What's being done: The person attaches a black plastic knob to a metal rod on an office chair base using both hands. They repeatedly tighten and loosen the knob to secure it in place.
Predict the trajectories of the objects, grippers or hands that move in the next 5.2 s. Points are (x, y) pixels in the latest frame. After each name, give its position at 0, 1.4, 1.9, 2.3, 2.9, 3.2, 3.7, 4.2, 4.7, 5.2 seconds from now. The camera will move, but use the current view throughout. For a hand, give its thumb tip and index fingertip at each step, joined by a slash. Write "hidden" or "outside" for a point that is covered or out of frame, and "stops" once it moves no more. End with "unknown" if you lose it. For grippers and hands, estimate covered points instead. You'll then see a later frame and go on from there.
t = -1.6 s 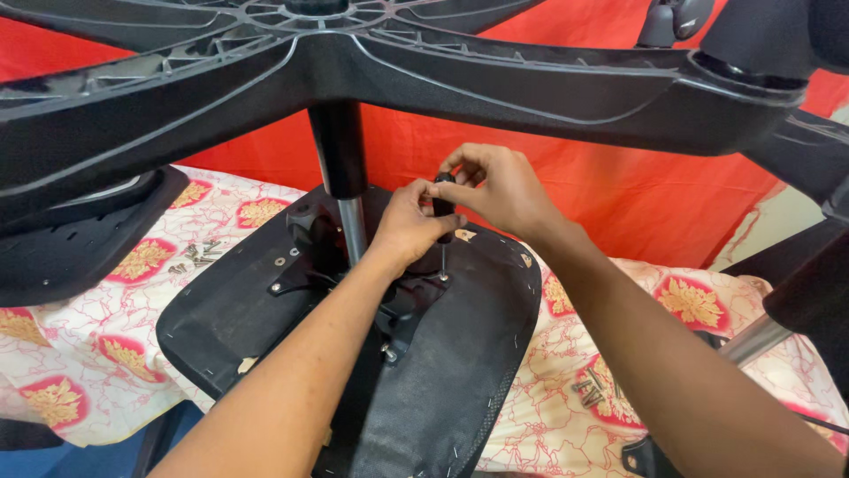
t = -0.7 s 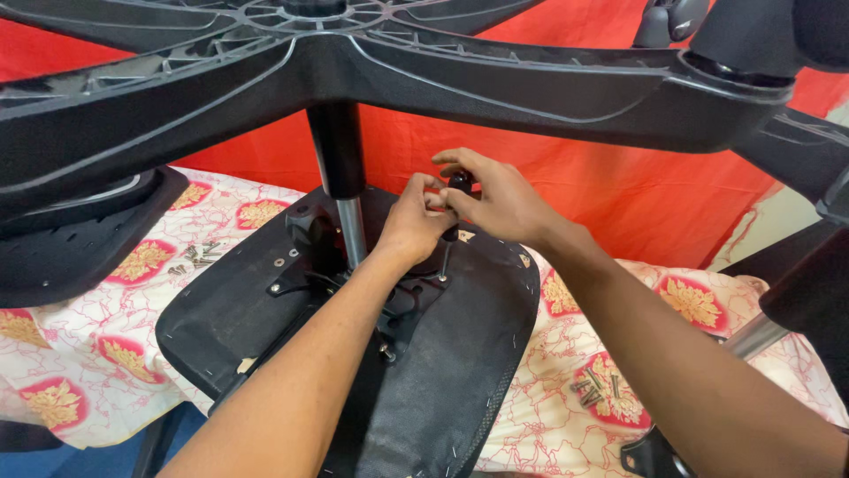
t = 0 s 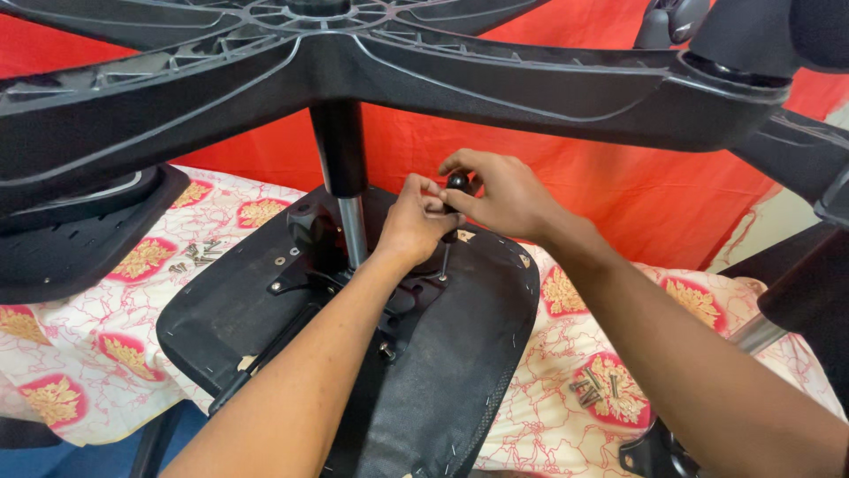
left hand: (461, 218)/(436, 195) (465, 225)/(446, 192) (463, 224)/(450, 194) (463, 224)/(452, 202) (465, 224)/(451, 201) (471, 227)/(455, 204) (457, 216)/(446, 199) (460, 219)/(438, 210) (470, 222)/(459, 215) (463, 228)/(455, 212)
right hand: (444, 197)/(446, 174) (452, 206)/(459, 191) (462, 200)/(451, 186) (446, 197)/(461, 186) (453, 202)/(449, 175) (447, 192)/(468, 190) (451, 185)/(462, 182) (453, 194)/(443, 178) (447, 203)/(464, 189) (450, 196)/(467, 194)

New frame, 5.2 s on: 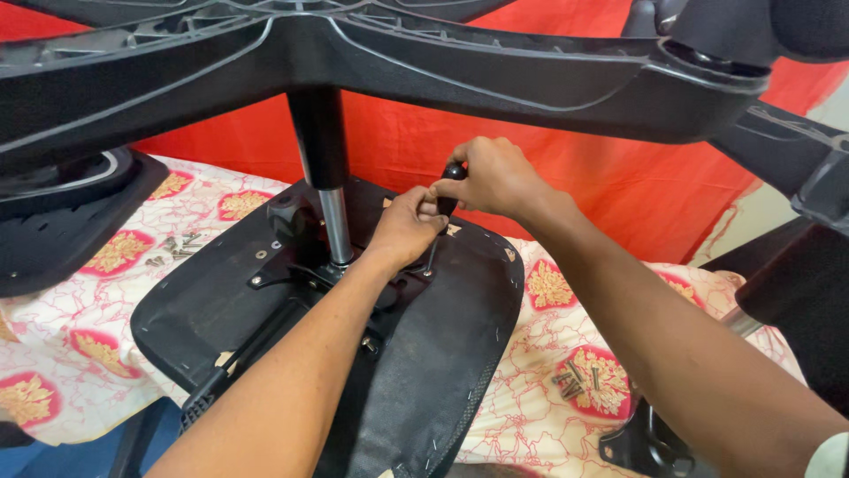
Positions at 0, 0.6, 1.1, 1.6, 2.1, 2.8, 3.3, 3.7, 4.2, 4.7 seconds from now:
left hand: (453, 224)/(444, 208) (453, 221)/(439, 206) (451, 219)/(449, 208) (455, 218)/(449, 218) (449, 222)/(428, 219) (448, 223)/(446, 218) (444, 219)/(436, 214) (441, 222)/(442, 213) (445, 223)/(423, 219) (443, 231)/(449, 221)
right hand: (438, 191)/(456, 190) (435, 191)/(450, 173) (438, 184)/(463, 186) (426, 187)/(468, 201) (428, 186)/(448, 185) (443, 194)/(452, 166) (422, 187)/(444, 175) (419, 199)/(443, 176) (416, 183)/(431, 163) (410, 184)/(451, 184)

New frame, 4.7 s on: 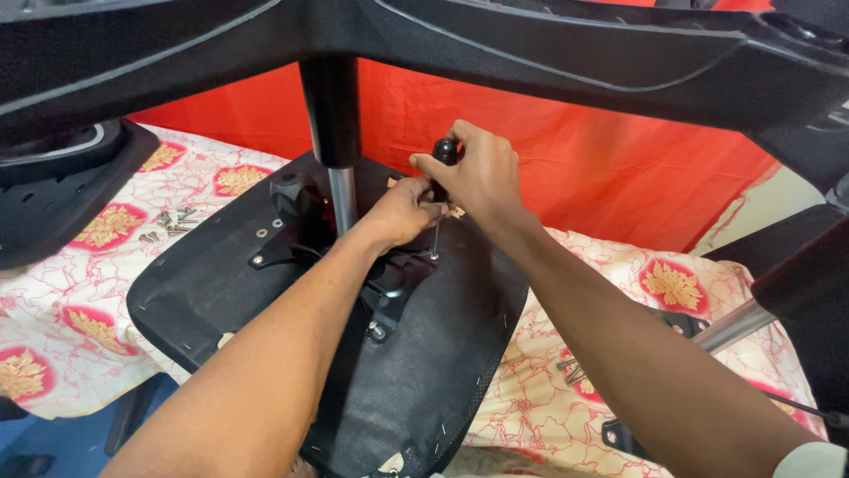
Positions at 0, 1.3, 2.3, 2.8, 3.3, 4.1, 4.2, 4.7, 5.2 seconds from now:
black-handled screwdriver: (442, 183) (446, 180) (424, 236) (421, 239) (405, 247) (374, 251) (371, 242) (376, 249) (372, 251)
left hand: (447, 210)/(454, 199) (454, 208)/(451, 198) (371, 330)/(379, 314) (380, 335)/(372, 309) (368, 329)/(369, 309) (386, 320)/(371, 297) (383, 306)/(376, 292) (379, 302)/(376, 299) (388, 302)/(371, 298)
right hand: (416, 160)/(459, 160) (437, 169)/(447, 143) (412, 236)/(411, 207) (412, 242)/(409, 209) (398, 251)/(394, 219) (354, 261)/(367, 224) (348, 254)/(363, 218) (355, 252)/(374, 213) (350, 259)/(375, 224)

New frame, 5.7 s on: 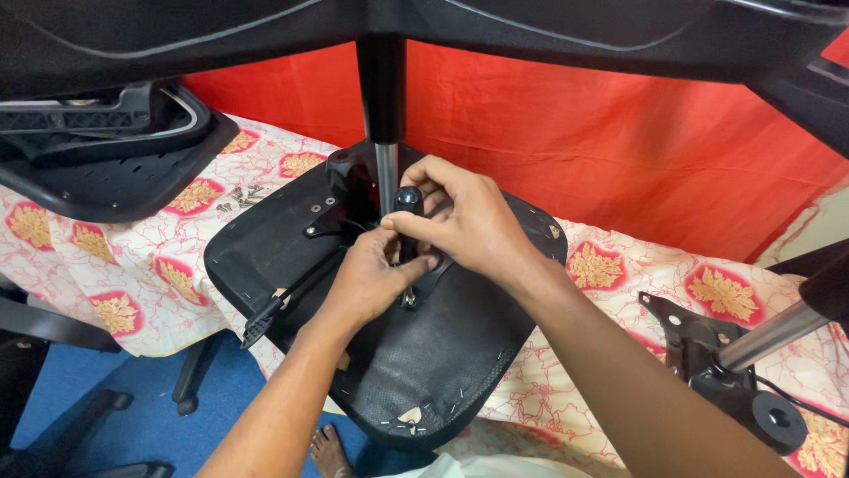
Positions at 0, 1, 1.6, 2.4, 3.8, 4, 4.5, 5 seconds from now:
black-handled screwdriver: (409, 226) (405, 220) (391, 224) (395, 228) (400, 223) (398, 221) (402, 222) (406, 218)
silver screw: (410, 297) (399, 301) (389, 300) (391, 307) stops
left hand: (427, 263)/(419, 250) (417, 241)/(407, 215) (410, 243)/(405, 210) (408, 247)/(383, 219) (407, 242)/(393, 208) (402, 242)/(394, 215) (414, 244)/(400, 212) (409, 236)/(399, 209)
right hand: (398, 220)/(407, 197) (399, 206)/(381, 180) (371, 204)/(367, 185) (368, 210)/(380, 203) (386, 215)/(384, 185) (401, 205)/(394, 182) (394, 211)/(395, 184) (403, 204)/(394, 179)

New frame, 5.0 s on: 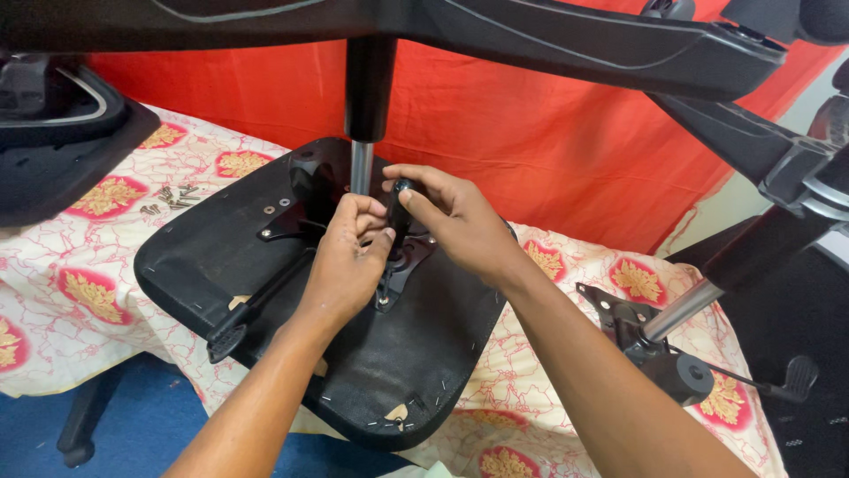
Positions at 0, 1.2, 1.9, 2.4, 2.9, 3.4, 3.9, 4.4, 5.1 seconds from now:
black-handled screwdriver: (399, 215) (392, 219) (411, 224) (400, 216) (400, 227) (409, 229) (400, 225) (406, 226) (393, 224)
left hand: (400, 233)/(388, 207) (404, 244)/(385, 213) (417, 249)/(400, 221) (408, 245)/(389, 217) (401, 253)/(395, 223) (399, 255)/(400, 234) (400, 250)/(395, 233) (397, 248)/(392, 225) (389, 252)/(390, 234)
right hand: (403, 200)/(390, 177) (393, 207)/(391, 188) (395, 201)/(394, 191) (403, 204)/(401, 180) (394, 216)/(400, 194) (401, 215)/(394, 190) (401, 221)/(397, 184) (404, 219)/(396, 187) (396, 219)/(388, 183)

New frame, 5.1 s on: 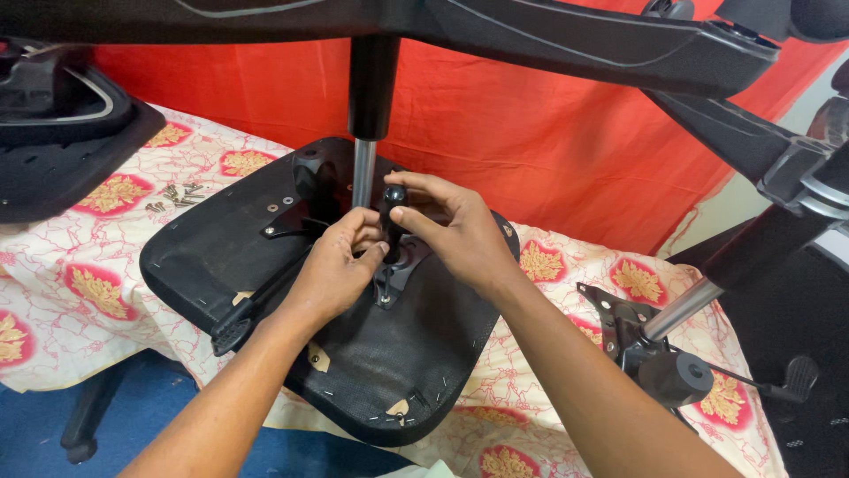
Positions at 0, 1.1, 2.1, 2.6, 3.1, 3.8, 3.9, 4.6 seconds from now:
black-handled screwdriver: (393, 220) (402, 228) (403, 224) (407, 223) (399, 221) (408, 219) stops
left hand: (389, 248)/(390, 230) (396, 255)/(396, 239) (400, 248)/(393, 228) (410, 247)/(394, 227) (414, 251)/(402, 227) (417, 249)/(399, 235) stops
right hand: (396, 215)/(389, 179) (403, 234)/(397, 184) (391, 212)/(394, 196) (395, 213)/(415, 201) (393, 217)/(394, 185) (399, 210)/(408, 182) (404, 210)/(413, 189) (402, 201)/(393, 173)

